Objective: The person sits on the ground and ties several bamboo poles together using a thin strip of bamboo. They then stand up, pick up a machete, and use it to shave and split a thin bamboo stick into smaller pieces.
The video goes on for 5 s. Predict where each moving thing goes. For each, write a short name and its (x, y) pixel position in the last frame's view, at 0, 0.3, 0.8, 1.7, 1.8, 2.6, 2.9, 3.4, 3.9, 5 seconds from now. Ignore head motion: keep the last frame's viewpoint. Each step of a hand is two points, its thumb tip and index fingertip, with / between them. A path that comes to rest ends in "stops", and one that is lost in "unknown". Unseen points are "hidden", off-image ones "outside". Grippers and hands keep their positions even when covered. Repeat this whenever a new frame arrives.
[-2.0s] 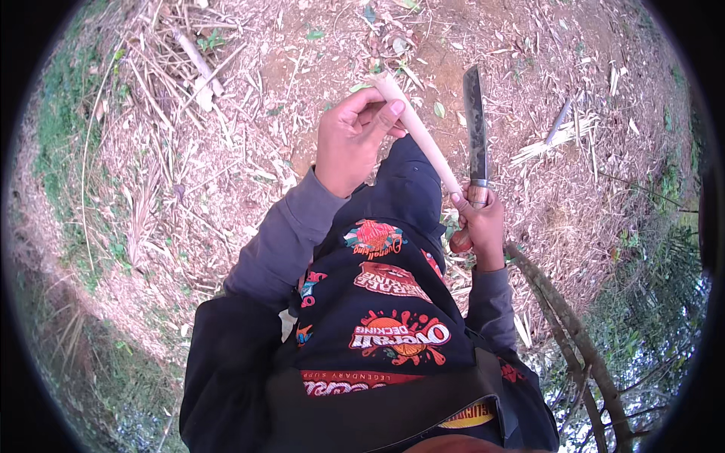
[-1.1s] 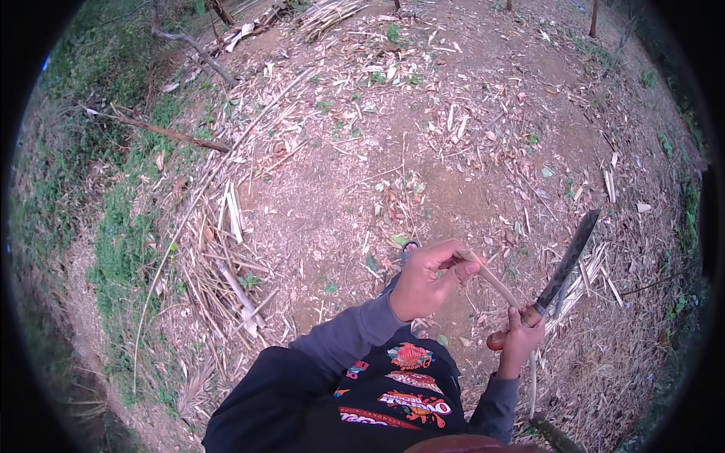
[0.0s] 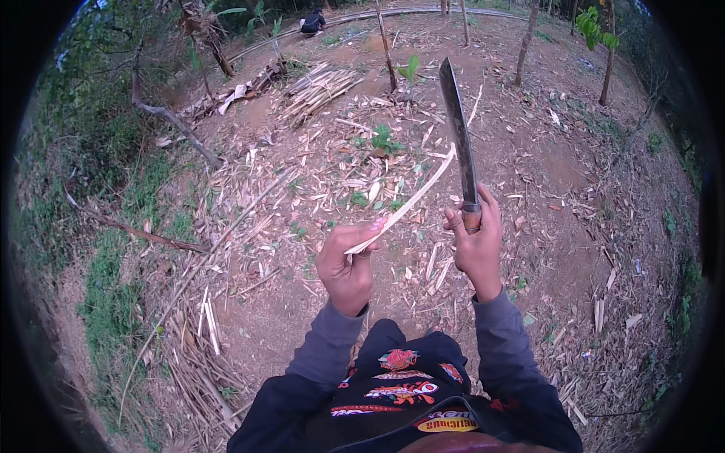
machete with wooden handle: (466, 164) (477, 161) (487, 150) (506, 174) (506, 175) (544, 175) (548, 172) (544, 186) (546, 179) (584, 184)
long thin bamboo strip: (419, 195) (410, 156) (447, 156) (476, 176) (474, 176) (465, 165) (471, 180) stops
left hand: (371, 239)/(375, 234) (413, 175)/(424, 167) (471, 181)/(476, 171) (489, 202)/(497, 193) (491, 202)/(497, 192) (502, 200)/(501, 182) (509, 204)/(508, 198) (504, 194)/(497, 199) (505, 197)/(496, 202) (513, 190)/(506, 193)
right hand: (454, 211)/(466, 207) (465, 223)/(473, 222) (480, 231)/(494, 225) (494, 238)/(507, 236) (495, 235)/(508, 233) (521, 225)/(527, 215) (526, 230)/(531, 219) (521, 240)/(524, 245) (533, 220)/(516, 232) (540, 230)/(539, 234)

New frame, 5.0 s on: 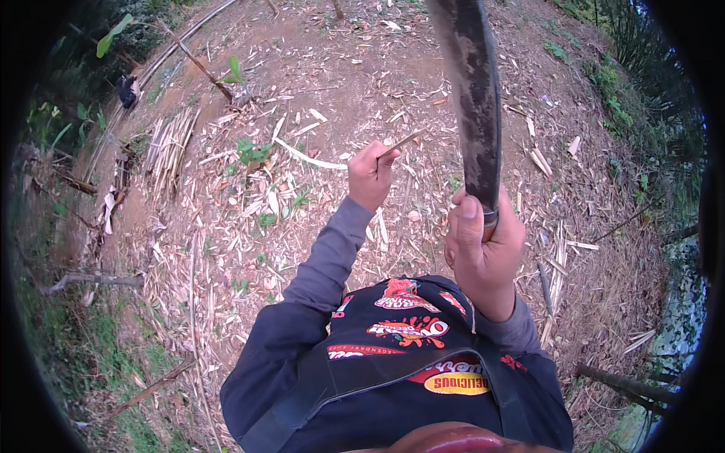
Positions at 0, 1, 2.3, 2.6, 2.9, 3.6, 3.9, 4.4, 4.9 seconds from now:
machete with wooden handle: (479, 113) (429, 108) (504, 111) (424, 102) (442, 106) (463, 88) (515, 66) (503, 62) (399, 61)
long thin bamboo strip: (344, 168) (347, 162) (344, 160) (344, 158) (341, 152) (350, 182) (350, 181) (377, 153) (323, 181)
left hand: (396, 149)/(391, 155) (401, 148)/(389, 158) (398, 143)/(387, 150) (399, 140)/(388, 148) (400, 139)/(386, 148) (413, 143)/(409, 149) (415, 145)/(412, 160) (402, 145)/(401, 144) (359, 151)/(347, 149)
right hand: (455, 199)/(456, 200) (440, 178)/(433, 193) (460, 192)/(466, 186) (433, 185)/(433, 192) (438, 185)/(438, 190) (461, 133)/(450, 152) (473, 111)/(478, 98) (445, 126)/(454, 113) (366, 161)/(375, 132)

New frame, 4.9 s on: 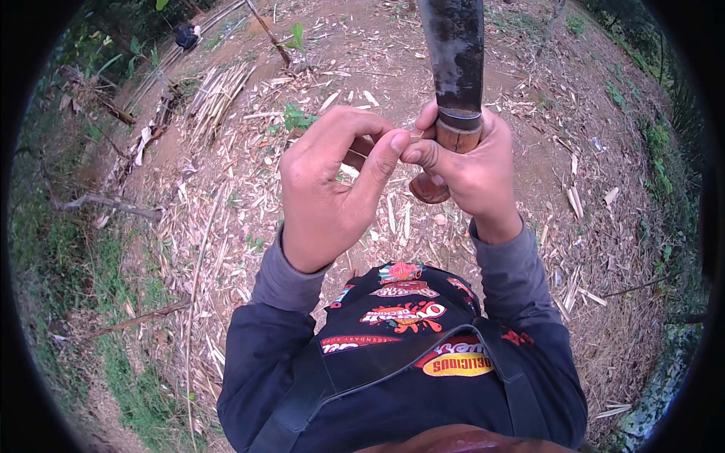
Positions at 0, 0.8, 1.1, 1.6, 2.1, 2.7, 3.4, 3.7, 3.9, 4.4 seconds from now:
machete with wooden handle: (457, 62) (457, 164) (496, 213) (493, 282) (462, 302) (457, 287) (466, 278) (458, 276) (460, 279) (446, 274)
long thin bamboo strip: (360, 156) (372, 254) (383, 219) (401, 226) (390, 240) (393, 238) (396, 238) (395, 241) (400, 241) (403, 236)
left hand: (400, 136)/(390, 132) (356, 233)/(391, 238) (397, 209)/(396, 220) (417, 216)/(411, 223) (412, 227)/(403, 237) (415, 230)/(407, 240) (420, 237)/(409, 241) (416, 238)/(408, 245) (423, 238)/(416, 242) (428, 235)/(425, 240)
right hand: (405, 148)/(419, 124) (429, 284)/(436, 258) (469, 291)/(474, 280) (481, 343)/(483, 338) (470, 353)/(475, 348) (463, 345)/(470, 342) (458, 348)/(464, 343) (461, 337)/(467, 334) (473, 331)/(475, 332) (466, 324)/(472, 320)

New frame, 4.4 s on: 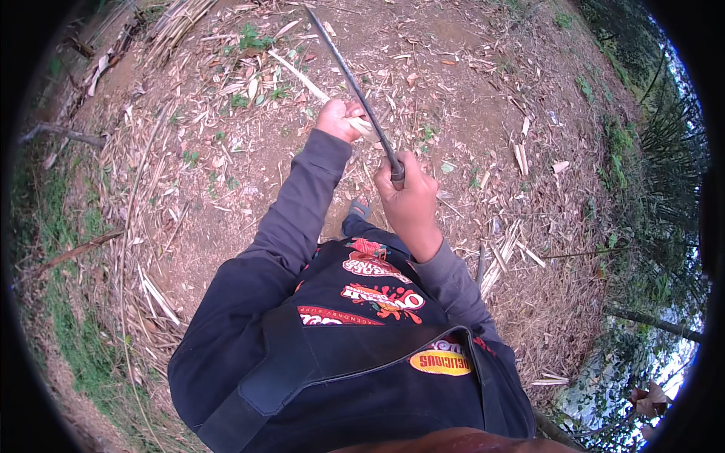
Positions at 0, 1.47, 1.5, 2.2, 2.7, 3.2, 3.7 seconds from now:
machete with wooden handle: (359, 100) (321, 88) (321, 83) (285, 54) (251, 35) (239, 48) outside
long thin bamboo strip: (325, 100) (332, 68) (335, 67) (287, 27) (220, 11) (211, 20) outside
left hand: (352, 102)/(348, 104) (320, 75)/(326, 65) (316, 72)/(321, 63) (293, 7)/(280, 6) unknown
right hand: (383, 164)/(391, 162) (328, 114)/(330, 137) (326, 111)/(325, 139) (302, 99)/(315, 115) (269, 79)/(283, 91) (262, 80)/(274, 100) (273, 22)/(289, 45)

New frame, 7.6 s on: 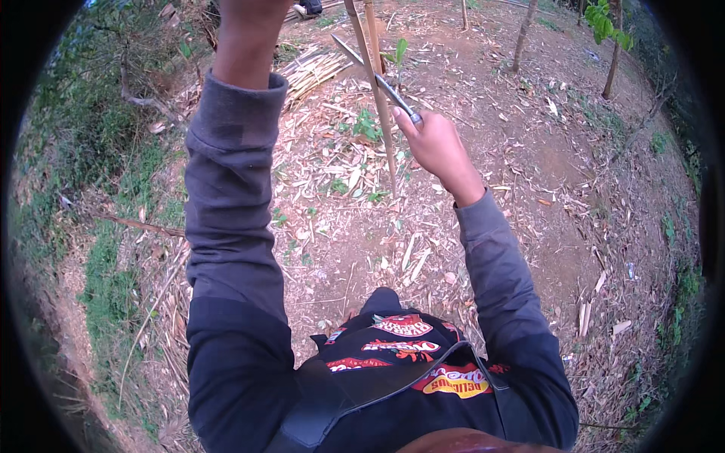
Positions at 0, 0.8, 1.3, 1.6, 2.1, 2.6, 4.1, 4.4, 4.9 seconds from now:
machete with wooden handle: (381, 83) (409, 35) outside (414, 9) (430, 54) (453, 43) (436, 3) outside outside
long thin bamboo strip: hidden (408, 25) outside outside (439, 0) (453, 21) outside outside outside
right hand: (405, 116)/(424, 137) (411, 48)/(419, 61) (422, 10)/(430, 21) (435, 27)/(444, 32) (442, 67)/(448, 72) (467, 56)/(472, 73) (447, 11)/(452, 18) outside/(461, 4) (465, 0)/(467, 6)

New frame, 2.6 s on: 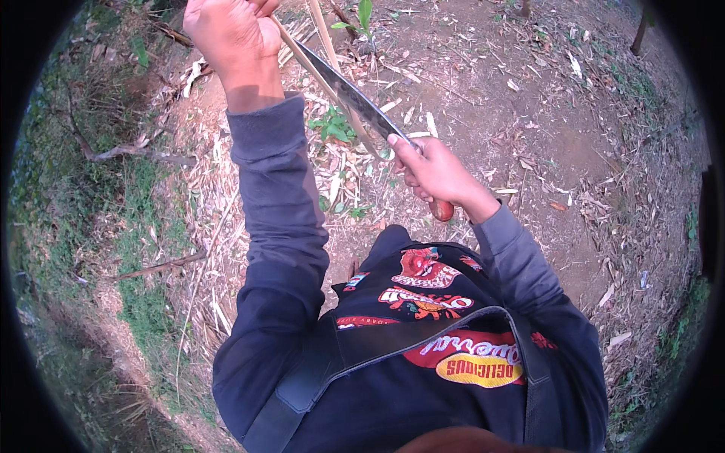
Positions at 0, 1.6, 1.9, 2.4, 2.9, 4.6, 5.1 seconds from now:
machete with wooden handle: (362, 106) outside outside outside outside outside outside
long thin bamboo strip: (331, 88) outside outside outside outside outside outside
right hand: (392, 144)/(408, 172) outside outside outside outside outside outside

